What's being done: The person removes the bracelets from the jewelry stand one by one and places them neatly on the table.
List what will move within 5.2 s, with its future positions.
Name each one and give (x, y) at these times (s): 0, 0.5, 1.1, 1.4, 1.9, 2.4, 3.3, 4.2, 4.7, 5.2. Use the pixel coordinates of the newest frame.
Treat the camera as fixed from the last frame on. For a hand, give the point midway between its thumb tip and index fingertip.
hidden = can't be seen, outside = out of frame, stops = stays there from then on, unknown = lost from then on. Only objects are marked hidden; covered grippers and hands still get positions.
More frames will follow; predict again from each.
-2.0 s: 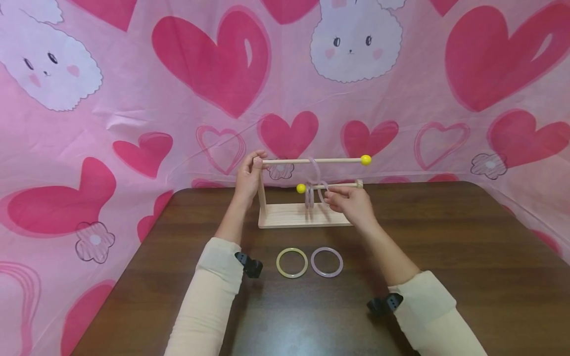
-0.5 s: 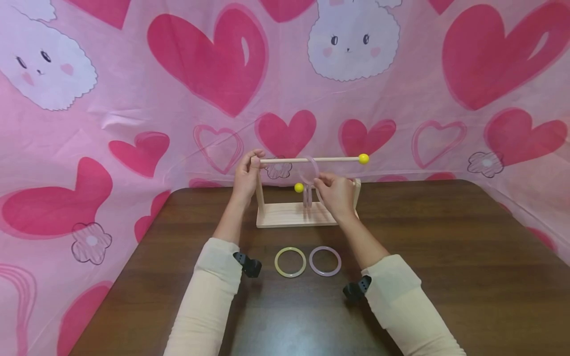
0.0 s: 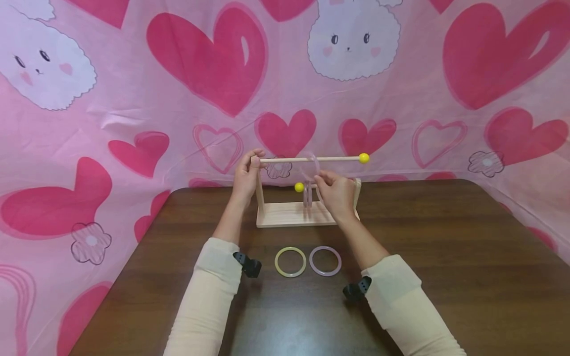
light pink bangle bracelet: (309, 167) (311, 165) (317, 163) (321, 163) (327, 162) (338, 162) (347, 161) (355, 161) (361, 161) (369, 163)
right hand: (318, 174) (319, 173) (323, 173) (326, 172) (332, 172) (337, 173) (348, 172) (358, 172) (365, 171) (371, 172)

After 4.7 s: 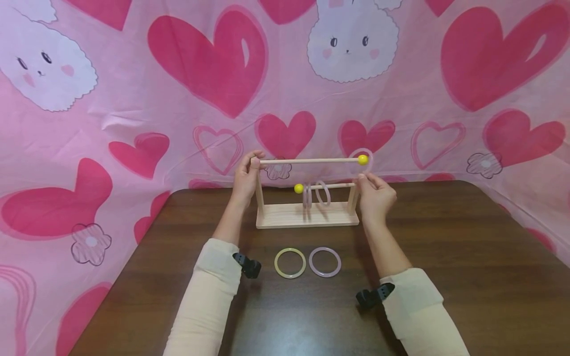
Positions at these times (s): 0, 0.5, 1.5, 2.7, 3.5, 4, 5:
light pink bangle bracelet: (361, 162) (369, 164) (385, 171) (373, 192) (365, 219) (364, 233) (362, 254)
right hand: (364, 172) (371, 173) (391, 182) (386, 197) (379, 220) (377, 232) (376, 251)

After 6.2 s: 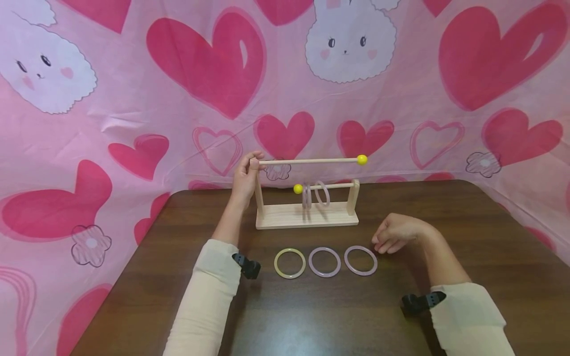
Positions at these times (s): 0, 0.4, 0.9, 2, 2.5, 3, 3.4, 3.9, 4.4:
right hand: (377, 245) (366, 234) (335, 218) (304, 212) (300, 209) (304, 201) stops

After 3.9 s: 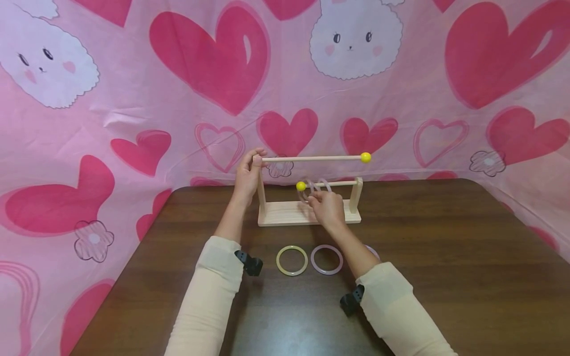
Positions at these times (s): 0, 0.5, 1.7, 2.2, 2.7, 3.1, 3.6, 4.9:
translucent mauve bangle bracelet: (305, 191) (304, 191) (308, 186) (316, 190) (328, 192) (339, 193) (347, 195) (373, 203)
right hand: (309, 196) (308, 196) (315, 193) (323, 197) (336, 198) (347, 199) (358, 202) (385, 210)

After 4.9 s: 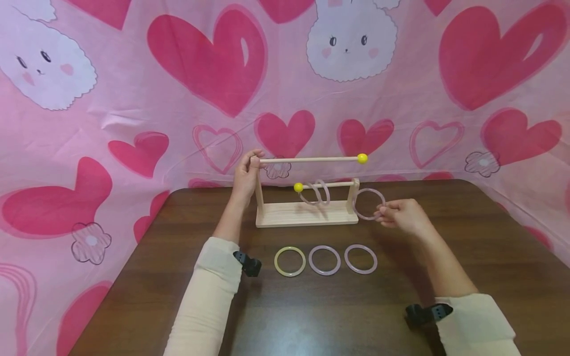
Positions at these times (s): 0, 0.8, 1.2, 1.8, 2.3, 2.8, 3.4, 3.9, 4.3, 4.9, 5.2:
translucent mauve bangle bracelet: (370, 204) (380, 223) (390, 235) (396, 245) (400, 254) stops
right hand: (382, 210) (396, 230) (406, 241) (412, 249) (414, 256) (414, 258) (421, 259) (420, 252) (406, 234) (387, 211) (378, 206)

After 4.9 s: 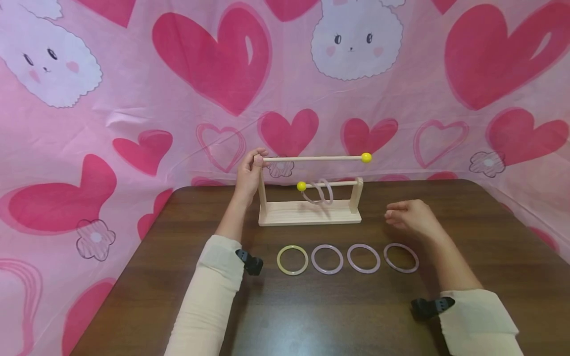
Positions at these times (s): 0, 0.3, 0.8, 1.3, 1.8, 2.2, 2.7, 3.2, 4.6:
right hand: (390, 211) (382, 206) (363, 203) (340, 201) (326, 201) (323, 202) (320, 199) (318, 198) (315, 193)

